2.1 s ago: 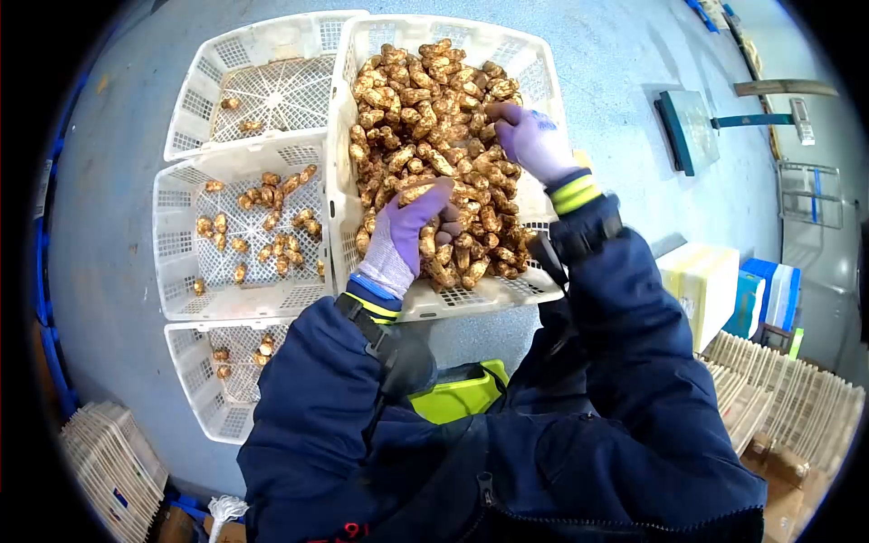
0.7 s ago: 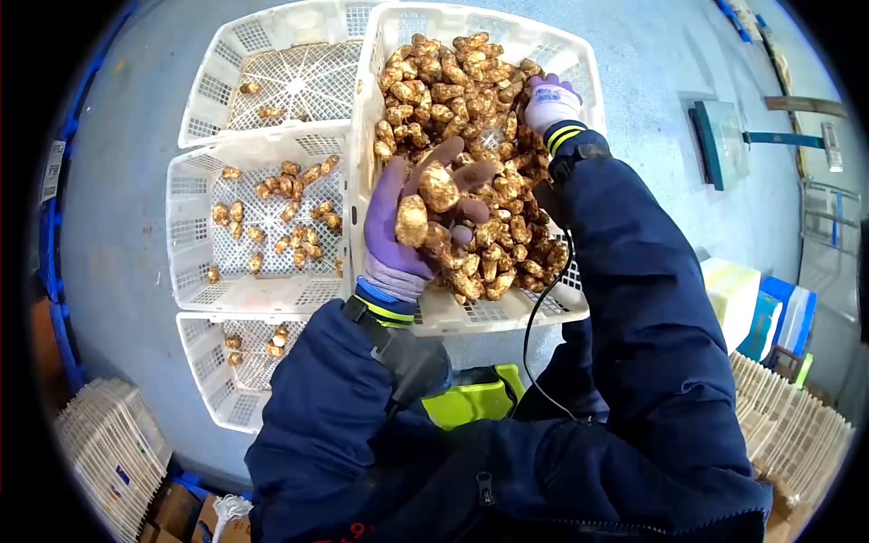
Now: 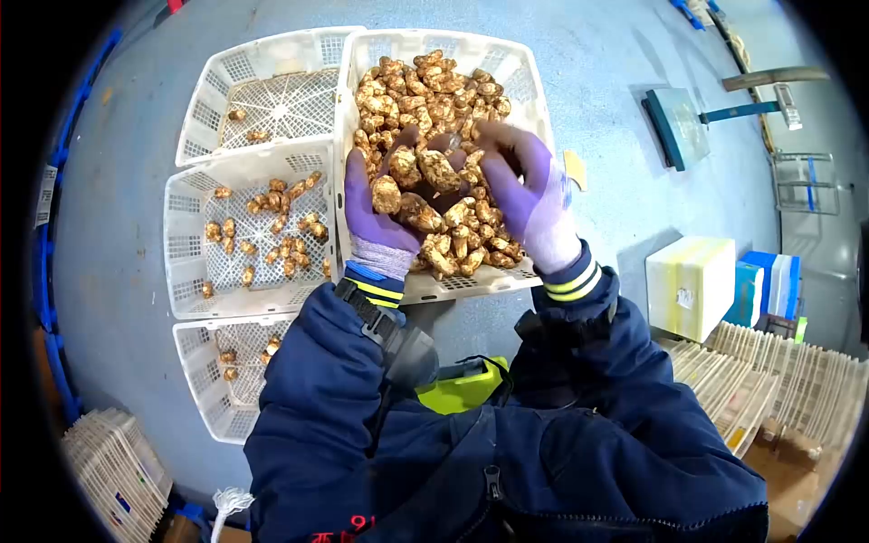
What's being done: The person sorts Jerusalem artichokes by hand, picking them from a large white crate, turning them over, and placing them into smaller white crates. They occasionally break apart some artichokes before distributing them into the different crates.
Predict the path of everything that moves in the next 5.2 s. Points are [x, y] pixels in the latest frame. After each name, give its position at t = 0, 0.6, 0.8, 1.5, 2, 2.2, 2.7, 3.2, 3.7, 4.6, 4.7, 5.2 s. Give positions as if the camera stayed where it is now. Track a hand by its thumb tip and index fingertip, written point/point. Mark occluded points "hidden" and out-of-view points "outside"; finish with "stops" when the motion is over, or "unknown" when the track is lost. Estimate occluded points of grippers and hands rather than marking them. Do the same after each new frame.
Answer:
oval tan artichoke: [386, 195] [366, 190] [362, 194] [311, 203] hidden hidden hidden hidden hidden hidden hidden hidden
round tan artichoke: [405, 167] [373, 158] [374, 159] [304, 176] hidden hidden hidden hidden hidden hidden hidden hidden
oblong mottled artichoke: [439, 171] [408, 153] [410, 153] [329, 160] hidden hidden hidden hidden hidden hidden hidden hidden
dark knobbly artichoke: [420, 213] [440, 189] [445, 185] [471, 171] [453, 190] [458, 187] [441, 200] [296, 81] stops
left hand: [353, 154]/[417, 130] [348, 154]/[387, 121] [336, 153]/[384, 120] [266, 175]/[303, 144] [356, 156]/[365, 141] [456, 198]/[456, 173] [458, 212]/[450, 200] [364, 147]/[367, 135] [455, 205]/[461, 206] [431, 179]/[431, 171] [429, 181]/[432, 171] [392, 174]/[388, 171]
right hand: [478, 169]/[475, 141] [459, 210]/[443, 203] [477, 194]/[457, 194] [494, 187]/[471, 185] [484, 206]/[469, 173] [487, 202]/[476, 160] [470, 205]/[461, 190] [516, 139]/[509, 129] [492, 135]/[494, 125] [468, 138]/[468, 120] [467, 142]/[468, 126] [415, 139]/[422, 121]

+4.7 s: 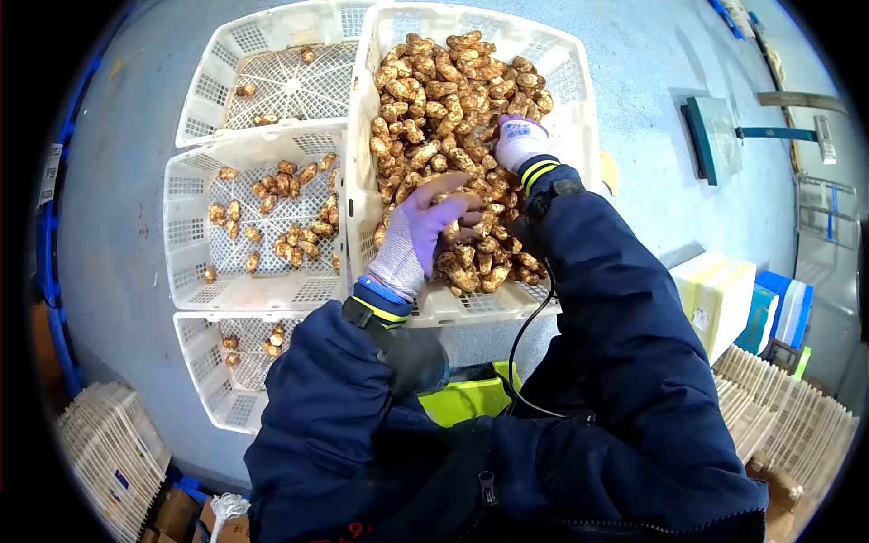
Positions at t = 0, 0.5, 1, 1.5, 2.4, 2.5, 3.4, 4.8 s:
tapered tan artichoke: hidden hidden hidden [422, 197] [438, 203] [432, 203] [435, 208] [427, 229]
plump mottled artichoke: hidden hidden hidden hidden hidden hidden [446, 146] [441, 187]
left hand: [459, 197]/[461, 180] [415, 182]/[409, 175] [435, 183]/[453, 199] [408, 173]/[432, 175] [431, 177]/[442, 166] [432, 179]/[442, 170] [454, 168]/[465, 111] [425, 166]/[447, 153]
right hand: [501, 139]/[503, 120] [443, 133]/[452, 111] [512, 110]/[529, 108] [480, 139]/[483, 132] [499, 174]/[488, 159] [504, 171]/[497, 159] [617, 229]/[603, 207] [503, 161]/[505, 149]

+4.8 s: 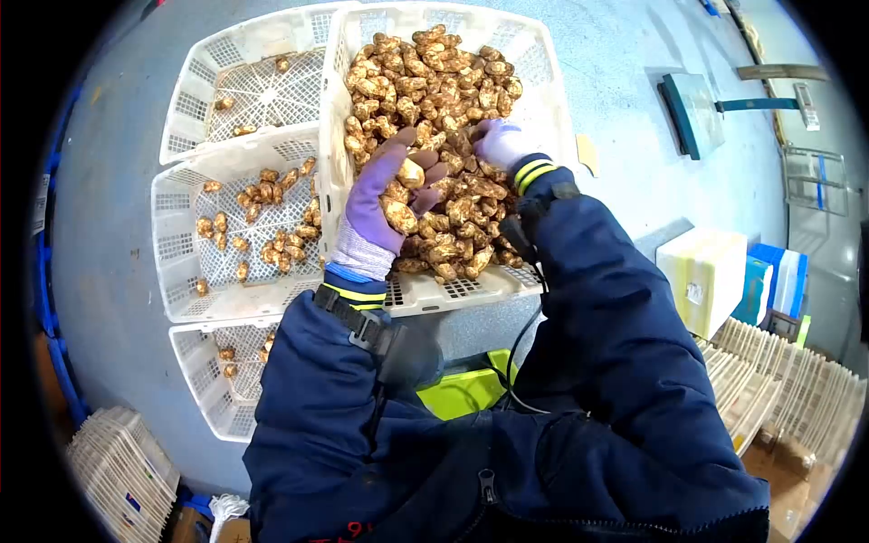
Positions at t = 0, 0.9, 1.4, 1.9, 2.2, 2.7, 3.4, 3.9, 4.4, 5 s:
tapered tan artichoke: [399, 214] [393, 224] [401, 243] [349, 246] [367, 236] [379, 235] [546, 396] hidden hidden hidden
plump mottled artichoke: [410, 172] [403, 177] [414, 198] [353, 193] [371, 189] [388, 191] hidden hidden hidden hidden
round-ended brown artichoke: hidden [381, 161] [391, 181] [313, 186] [335, 180] [365, 172] hidden hidden hidden hidden
left hand: [392, 154]/[414, 141] [360, 138]/[408, 144] [374, 151]/[410, 164] [278, 160]/[329, 153] [335, 155]/[364, 125] [342, 155]/[376, 137] [552, 425]/[544, 413] [538, 445]/[528, 434] [530, 439]/[522, 427] [523, 425]/[516, 414]
right hand: [477, 147]/[477, 136] [484, 173]/[482, 157] [525, 158]/[487, 145] [461, 154]/[454, 122] [485, 188]/[477, 176] [486, 190]/[480, 174] [517, 177]/[497, 172] [456, 206]/[450, 187] [448, 240]/[453, 226] [434, 195]/[432, 191]

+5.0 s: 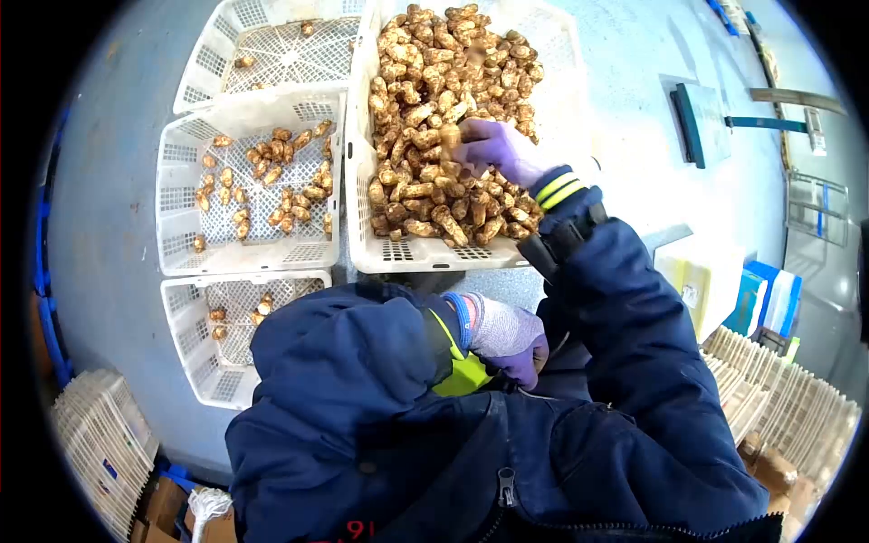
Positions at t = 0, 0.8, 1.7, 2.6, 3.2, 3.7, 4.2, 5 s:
oblong tan artichoke: [451, 141] [394, 137] hidden hidden hidden hidden hidden hidden
long brown artichoke: hidden hidden hidden hidden [483, 111] [467, 112] [454, 113] [372, 137]
slender tan artichoke: hidden hidden [493, 115] [499, 122] [504, 128] [489, 126] [484, 115] [408, 140]
left hand: [531, 390]/[521, 380] [530, 394]/[520, 384] [520, 368]/[514, 358] [526, 343]/[517, 339] [541, 372]/[529, 366] [538, 377]/[528, 370] [532, 377]/[521, 372] [519, 374]/[527, 370]
right hand: [457, 153]/[454, 152] [399, 174]/[395, 154] [485, 105]/[480, 96] [438, 109]/[448, 95] [514, 106]/[464, 87] [491, 101]/[447, 94] [472, 93]/[439, 97] [386, 117]/[353, 130]

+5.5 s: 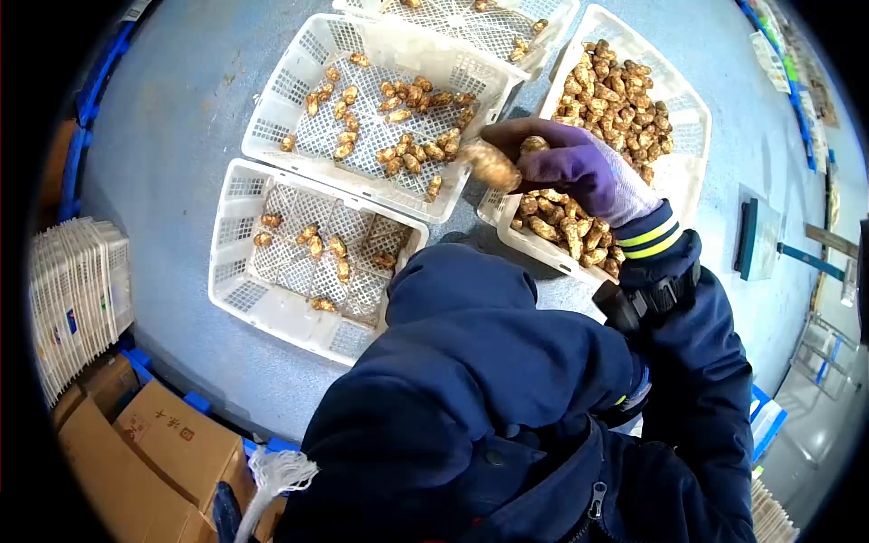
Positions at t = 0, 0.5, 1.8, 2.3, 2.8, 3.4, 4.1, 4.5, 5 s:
long brown artichoke: [492, 166] [344, 205] hidden hidden hidden hidden hidden hidden hidden
slender tan artichoke: [534, 147] [542, 134] [447, 126] hidden hidden hidden hidden hidden hidden
small round artichoke: hidden hidden hidden [652, 174] [648, 179] [655, 188] [665, 201] [615, 152] hidden
left hand: [601, 424]/[602, 414] [601, 422]/[601, 410] [588, 392]/[584, 378] [592, 382]/[588, 370] [591, 374]/[588, 368] [589, 370]/[586, 360] [590, 382]/[587, 372] [593, 378]/[589, 370] [591, 372]/[589, 362]
right hand: [533, 150]/[504, 133] [549, 132]/[513, 104] [610, 142]/[592, 111] [648, 172]/[644, 156] [652, 170]/[643, 161] [553, 158]/[539, 138] [659, 177]/[642, 156] [621, 140]/[604, 116] [571, 178]/[576, 171]

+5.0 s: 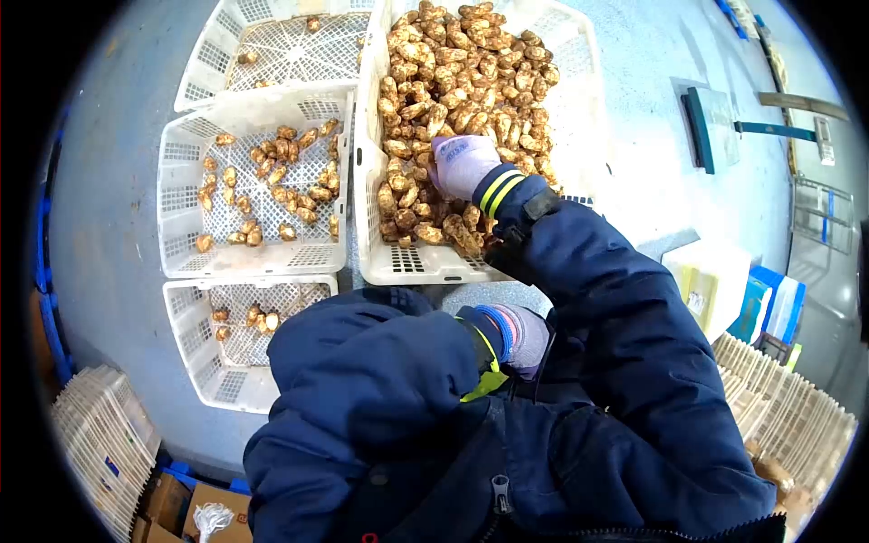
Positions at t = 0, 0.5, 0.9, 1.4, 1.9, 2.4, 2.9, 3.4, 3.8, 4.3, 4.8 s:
pale knobbly artichoke: hidden hidden hidden hidden hidden [516, 160] [569, 153] [590, 161] [598, 153] [425, 30] hidden
small tan artichoke: hidden hidden hidden hidden hidden hidden hidden hidden hidden [540, 44] [608, 197]
left hand: [526, 372]/[527, 358] [529, 376]/[527, 365] [528, 371]/[528, 359] [530, 378]/[527, 362] [525, 378]/[526, 368] [551, 359]/[546, 351] [563, 196]/[565, 180] [537, 212]/[548, 190] [573, 275]/[587, 264] [555, 196]/[565, 209] [486, 117]/[551, 119]
right hand: [438, 169]/[445, 157] [529, 112]/[508, 118] [474, 179]/[456, 160] [490, 204]/[476, 184] [478, 205]/[488, 195] [547, 177]/[551, 182] [586, 175]/[573, 177] [592, 175]/[573, 166] [601, 175]/[583, 150] [522, 30]/[506, 6] [621, 183]/[602, 142]

